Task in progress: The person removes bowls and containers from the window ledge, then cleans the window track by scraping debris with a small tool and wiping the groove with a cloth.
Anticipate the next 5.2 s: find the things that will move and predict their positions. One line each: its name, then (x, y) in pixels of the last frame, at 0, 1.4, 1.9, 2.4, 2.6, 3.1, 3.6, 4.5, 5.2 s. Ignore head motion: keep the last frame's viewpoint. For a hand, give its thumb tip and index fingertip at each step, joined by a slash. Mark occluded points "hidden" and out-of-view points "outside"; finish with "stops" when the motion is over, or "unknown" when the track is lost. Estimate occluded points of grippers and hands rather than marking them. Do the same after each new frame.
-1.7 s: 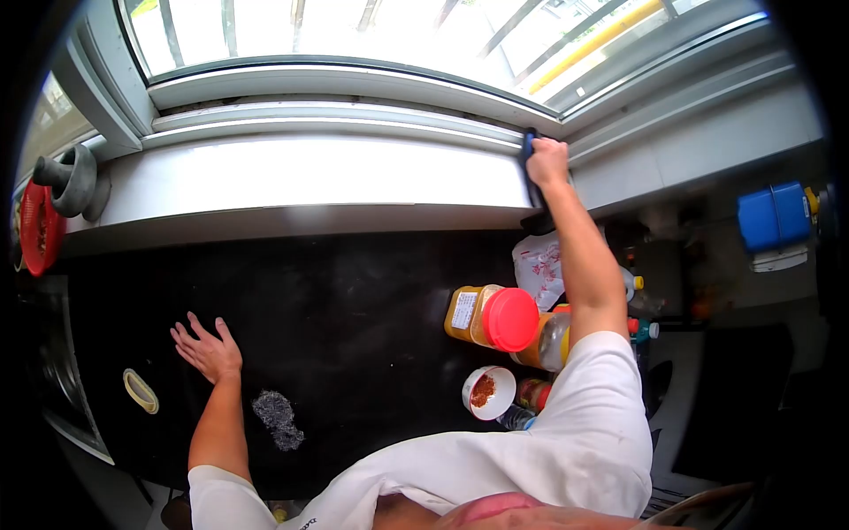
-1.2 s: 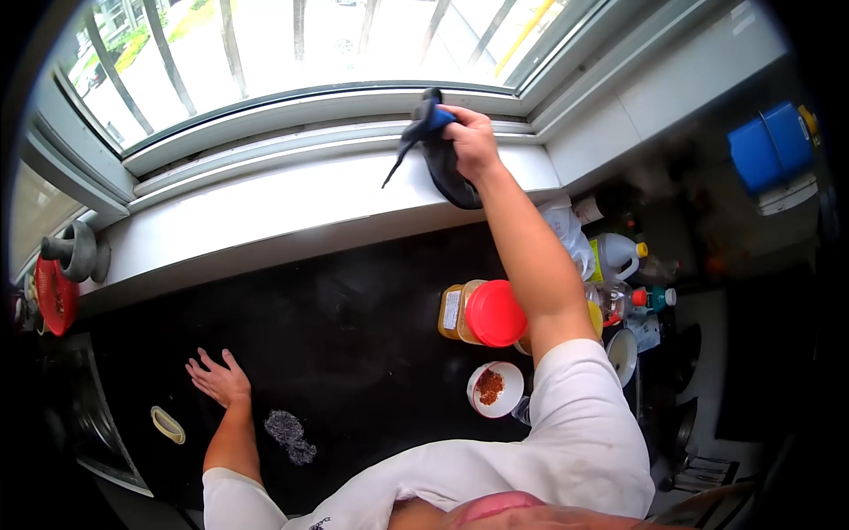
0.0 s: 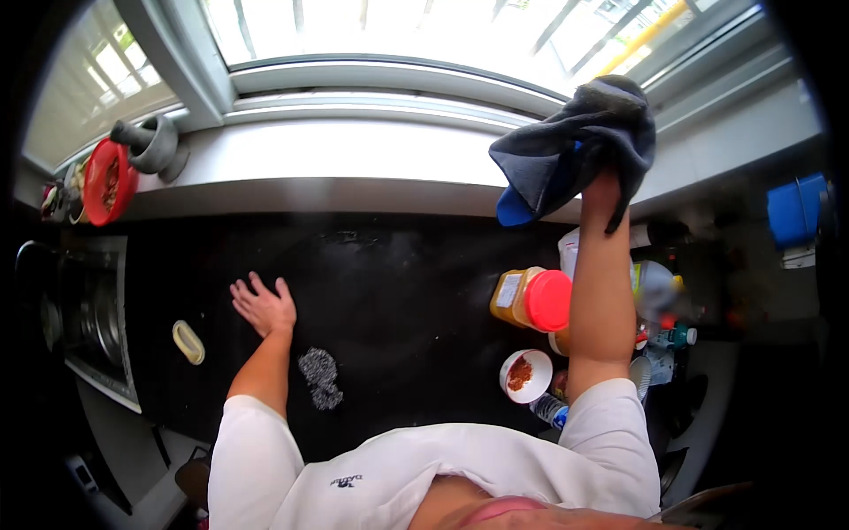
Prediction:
blue and grey cleaning cloth: (573, 148) (421, 391) (395, 415) (410, 403) (411, 394) (413, 396) (439, 408) (417, 360) (400, 333)
left hand: (277, 281)/(249, 272) (335, 404)/(309, 364) (374, 447)/(350, 426) (381, 419)/(373, 403) (380, 421)/(386, 393) (368, 410)/(371, 404) (339, 421)/(340, 425) (356, 347)/(352, 333) (329, 359)/(325, 346)
right hand: (618, 126)/(615, 84) (450, 367)/(411, 347) (426, 397)/(390, 387) (449, 370)/(423, 367) (448, 367)/(438, 372) (468, 383)/(461, 390) (538, 363)/(524, 357) (496, 333)/(469, 327) (436, 311)/(434, 309)

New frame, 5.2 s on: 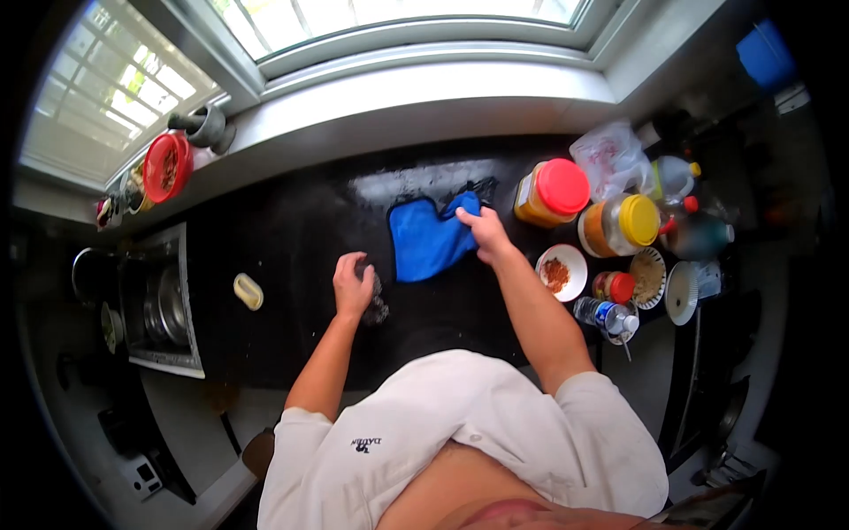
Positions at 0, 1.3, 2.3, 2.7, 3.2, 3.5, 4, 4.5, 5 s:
blue and grey cleaning cloth: (430, 236) (561, 54) (537, 55) (584, 67) (583, 65) (582, 64) (601, 30) (621, 75) (592, 72)
left hand: (370, 267)/(364, 256) (316, 240)/(300, 235) stops
right hand: (457, 209)/(457, 211) (537, 61)/(545, 60) (535, 50)/(538, 50) (577, 48)/(583, 47) (566, 49)/(582, 51) (563, 43)/(578, 48) outside/(624, 3) (655, 22)/(651, 26) (591, 56)/(592, 47)

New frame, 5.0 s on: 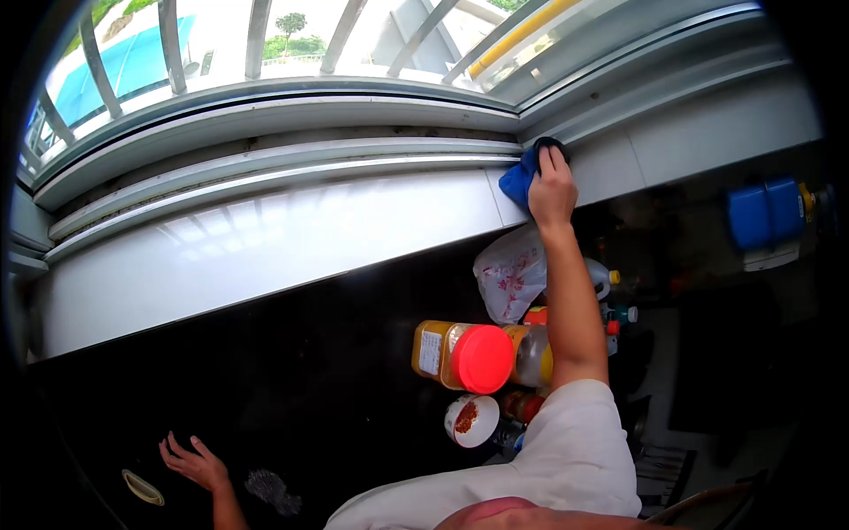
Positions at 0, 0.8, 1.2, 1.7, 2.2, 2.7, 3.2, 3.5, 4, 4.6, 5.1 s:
blue and grey cleaning cloth: (527, 176) (520, 182) (543, 168) (546, 196) (499, 191) (493, 200) stops
left hand: (187, 438)/(165, 432) (188, 438)/(165, 433) (187, 437)/(164, 434) (188, 432)/(169, 429) (193, 438)/(169, 433) outside outside outside outside unknown
right hand: (540, 165)/(544, 150) (519, 154)/(524, 135) (587, 134)/(585, 116) (590, 174)/(585, 157) (446, 204)/(456, 171) outside/(432, 521) outside outside unknown

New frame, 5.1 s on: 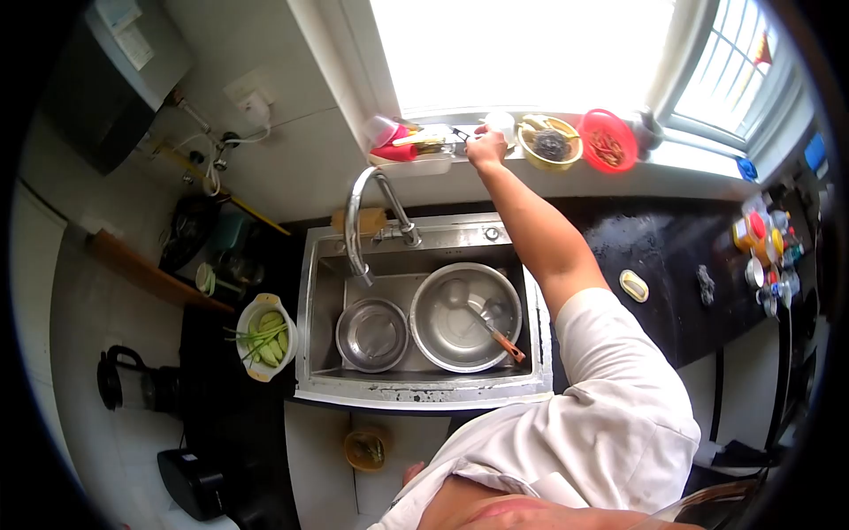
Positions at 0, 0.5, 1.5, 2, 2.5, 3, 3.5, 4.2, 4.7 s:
small black-handled knife: (463, 135) (614, 244) (744, 410) (802, 252) (758, 153) (750, 156) stops
left hand: (421, 455)/(424, 459) (501, 416)/(504, 423) (714, 388)/(712, 384) (719, 263)/(714, 253) (702, 231)/(693, 218) (697, 235)/(691, 217) unknown
right hand: (471, 138)/(473, 134) (601, 336)/(597, 335) (744, 419)/(746, 415) (806, 259)/(804, 256) (761, 148)/(759, 147) (753, 149)/(751, 149) (753, 150)/(753, 151) (753, 157)/(751, 161) (750, 152)/(750, 153)

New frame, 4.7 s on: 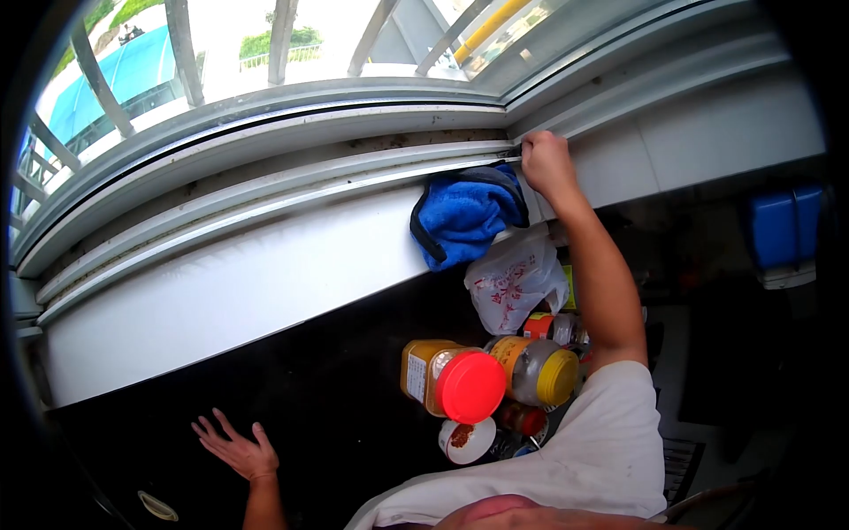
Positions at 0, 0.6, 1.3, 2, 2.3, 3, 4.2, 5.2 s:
right hand: (525, 139)/(525, 141) (528, 148)/(523, 152) (529, 151)/(524, 152) (534, 146)/(530, 145) (538, 138)/(530, 137) (526, 139)/(522, 139) (527, 128)/(521, 124) (498, 151)/(502, 128)

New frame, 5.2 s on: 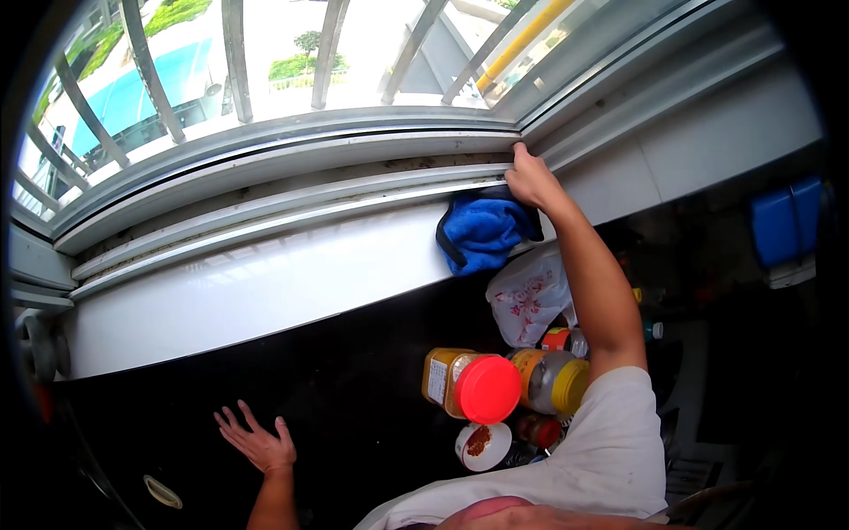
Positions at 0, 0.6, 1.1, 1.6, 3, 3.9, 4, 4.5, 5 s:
right hand: (515, 172)/(518, 151) (501, 168)/(503, 158) (493, 172)/(496, 160) (478, 177)/(485, 162) (469, 176)/(493, 161) (479, 165)/(486, 161) (484, 161)/(488, 156) (517, 138)/(531, 129) (632, 446)/(641, 374)

